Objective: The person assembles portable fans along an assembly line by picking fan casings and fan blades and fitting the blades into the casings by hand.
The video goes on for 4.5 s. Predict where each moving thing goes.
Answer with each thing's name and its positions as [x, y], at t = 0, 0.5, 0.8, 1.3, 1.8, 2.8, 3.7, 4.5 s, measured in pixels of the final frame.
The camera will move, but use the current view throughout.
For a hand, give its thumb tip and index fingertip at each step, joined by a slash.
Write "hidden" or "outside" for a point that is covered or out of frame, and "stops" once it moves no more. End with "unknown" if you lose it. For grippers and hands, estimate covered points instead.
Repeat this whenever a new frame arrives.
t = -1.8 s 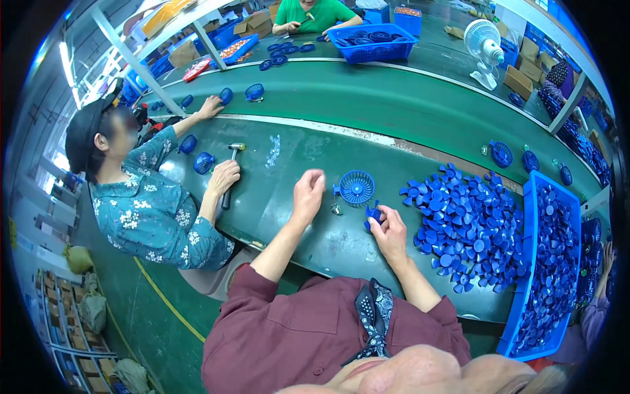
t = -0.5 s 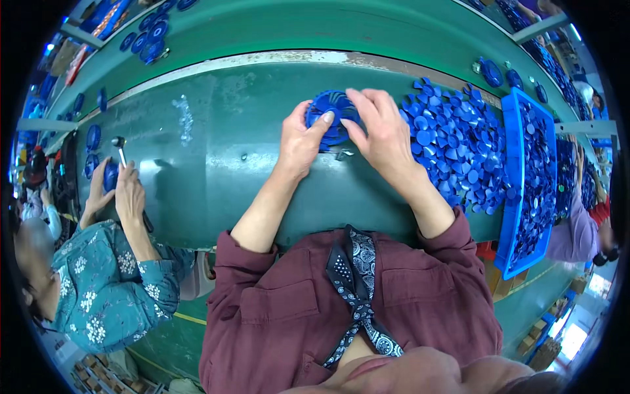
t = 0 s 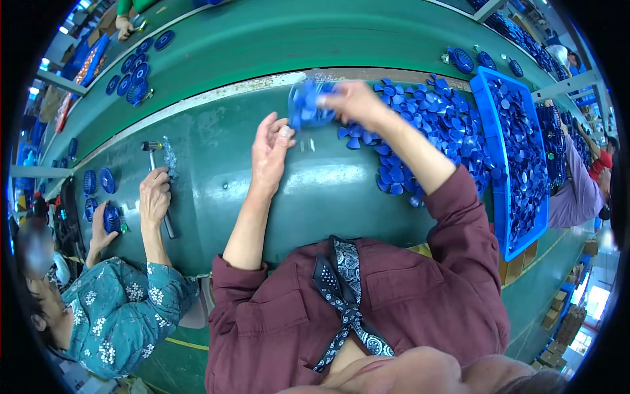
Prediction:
blue fan casing: [312, 102] [391, 38] stops
blue fan casing: [137, 94] [137, 94] [137, 94] [137, 94] [149, 86] [283, 169] [271, 142] [337, 62]
blue fan blade: [311, 102] [391, 38] stops
blue fan blade: hidden [353, 131] [353, 131] [331, 179] [319, 194] [322, 198] [289, 141] [332, 64]
left hand: [287, 130]/[279, 117] [283, 136]/[278, 124] [294, 137]/[291, 127] [302, 131]/[296, 121] [193, 70]/[182, 65] [294, 136]/[290, 131] [290, 134]/[297, 132] [271, 130]/[275, 123]
right hand: [321, 101]/[327, 103] [379, 98]/[381, 89] [384, 93]/[389, 84] [337, 173]/[330, 159] [323, 203]/[315, 185] [340, 197]/[331, 183] [305, 151]/[300, 131] [346, 79]/[353, 74]

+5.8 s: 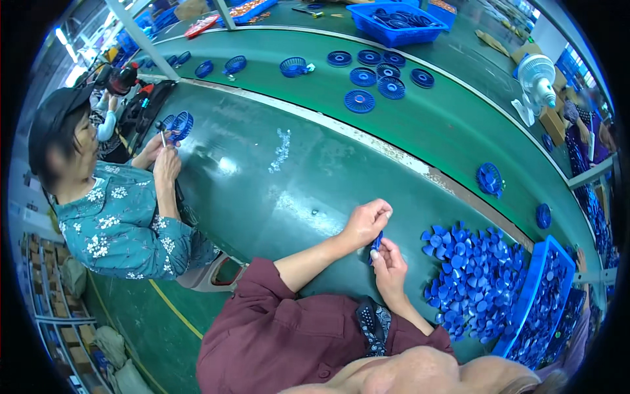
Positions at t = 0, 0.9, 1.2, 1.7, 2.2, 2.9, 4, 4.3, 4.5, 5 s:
blue fan casing: [293, 67] [293, 67] [293, 67] [293, 67] [293, 67] [293, 67] [404, 186] [389, 241] [388, 249] [394, 243]
blue fan blade: [376, 245] [374, 245] [375, 244] [375, 245] [376, 245] [377, 243] [389, 247] [393, 253] [392, 255] [393, 239]
left hand: [389, 214]/[388, 213] [387, 215]/[386, 214] [388, 216]/[387, 215] [390, 217]/[389, 213] [390, 217]/[390, 214] [391, 213]/[391, 209] [362, 177]/[367, 174] [370, 213]/[372, 198] [384, 211]/[377, 205] [397, 219]/[403, 220]
right hand: [374, 255]/[381, 239] [372, 255]/[378, 239] [372, 256]/[378, 240] [372, 256]/[379, 242] [374, 256]/[381, 241] [376, 253]/[383, 240] [378, 256]/[387, 242] [386, 257]/[398, 240] [388, 256]/[399, 240] [395, 243]/[405, 229]

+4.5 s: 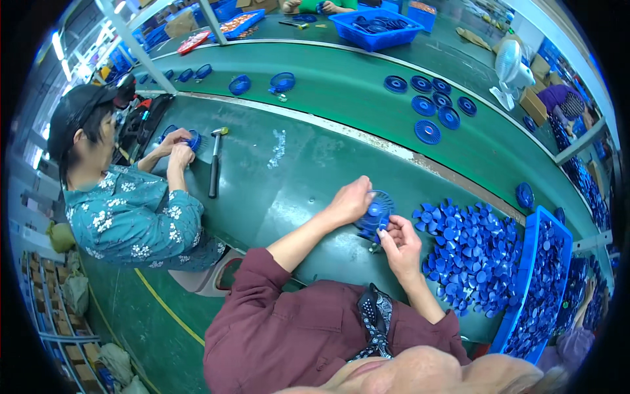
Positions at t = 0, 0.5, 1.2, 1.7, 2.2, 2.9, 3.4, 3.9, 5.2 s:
blue fan casing: [375, 210] [377, 200] [381, 182] [376, 185] [476, 130] stops
blue fan casing: [282, 82] [282, 82] [282, 82] [282, 82] [282, 82] [329, 92] [367, 163] [380, 202] [376, 193]
blue fan blade: [383, 226] [382, 212] [377, 195] [375, 193] [478, 132] stops
blue fan blade: hidden hidden [426, 215] [426, 215] [426, 215] [386, 231] [382, 231] [380, 219] [381, 202]
left hand: [374, 195]/[368, 192] [386, 198]/[392, 203] [379, 204]/[378, 197] [373, 195]/[374, 189] [363, 184]/[365, 180] [343, 108]/[339, 95] [370, 185]/[370, 181] [379, 194]/[374, 189] [384, 210]/[383, 200]
right hand: [381, 234]/[389, 218] [387, 223]/[394, 207] [378, 214]/[382, 197] [379, 207]/[384, 198] [427, 184]/[436, 171] [392, 232]/[395, 215] [383, 244]/[387, 228] [385, 229]/[391, 210] [385, 220]/[387, 202]

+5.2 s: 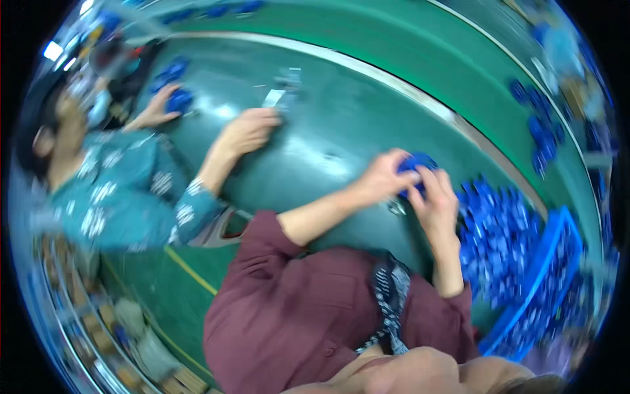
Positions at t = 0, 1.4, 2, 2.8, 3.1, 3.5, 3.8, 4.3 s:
blue fan casing: [417, 172] [525, 134] stops
blue fan casing: [287, 2] [287, 2] [287, 2] [287, 2] [287, 2] [287, 2] [287, 2] [308, 8]
blue fan blade: [417, 174] [525, 134] stops
blue fan blade: hidden hidden hidden [483, 154] [400, 198] [393, 199] [379, 193] [394, 189]
left hand: [417, 178]/[415, 162] [398, 160]/[401, 152] unknown
right hand: [416, 189]/[422, 169] [471, 228]/[487, 212] [466, 216]/[476, 200] [484, 164]/[487, 151] [400, 215]/[407, 192] [394, 210]/[400, 188] [380, 202]/[385, 184] [393, 198]/[403, 180]

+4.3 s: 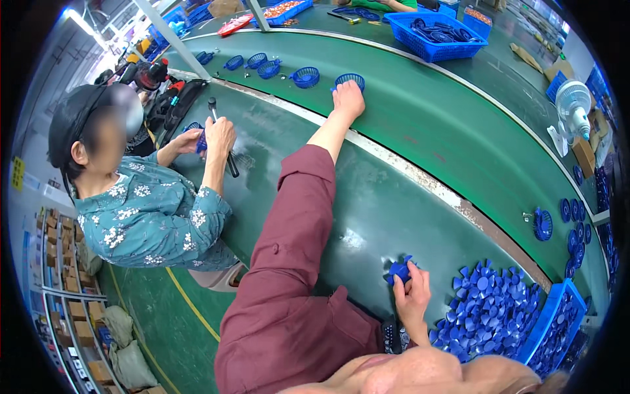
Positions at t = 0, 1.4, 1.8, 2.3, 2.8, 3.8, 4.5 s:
blue fan casing: [349, 85] [420, 269] [414, 273] [411, 267] [424, 272] [538, 265] [538, 265]
blue fan casing: [306, 77] [306, 77] [306, 77] [306, 77] [306, 77] [306, 77] [354, 144]
blue fan blade: [400, 271] [406, 292] [412, 276] [411, 269] [426, 276] [538, 265] [538, 265]
blue fan blade: hidden hidden hidden hidden hidden [485, 272] [425, 267]
left hand: [361, 95]/[355, 87] [422, 247]/[416, 247] [423, 267]/[422, 262] [420, 264]/[420, 253] [407, 243]/[407, 228] [415, 168]/[411, 149] [419, 216]/[408, 209]
right hand: [399, 279]/[410, 263] [413, 286]/[427, 271] [420, 276]/[430, 262] [426, 275]/[440, 259] [416, 262]/[420, 260] [480, 279]/[493, 265] [423, 276]/[432, 263]

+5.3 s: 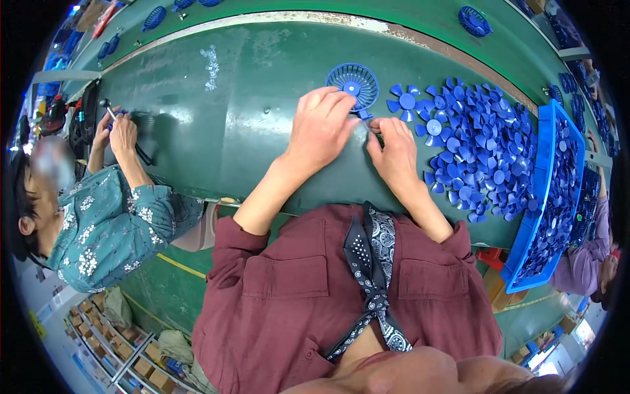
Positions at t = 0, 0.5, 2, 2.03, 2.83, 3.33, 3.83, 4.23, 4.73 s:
blue fan casing: [351, 88] [351, 92] [349, 96] [349, 96] [361, 135] [366, 159] [363, 163] [344, 165] [341, 166]
left hand: [354, 124]/[354, 101] [360, 126]/[359, 102] [362, 129]/[365, 99] [362, 134]/[365, 102] [380, 164]/[391, 149] [376, 170]/[380, 156] [370, 176]/[377, 164] [357, 164]/[363, 149] [350, 160]/[357, 144]
right hand: [371, 138]/[374, 125] [372, 136]/[373, 129] [374, 140]/[371, 130] [375, 139]/[372, 130] [395, 164]/[390, 137] [385, 177]/[378, 157] [378, 186]/[373, 165] [372, 176]/[381, 154] [387, 163]/[387, 153]

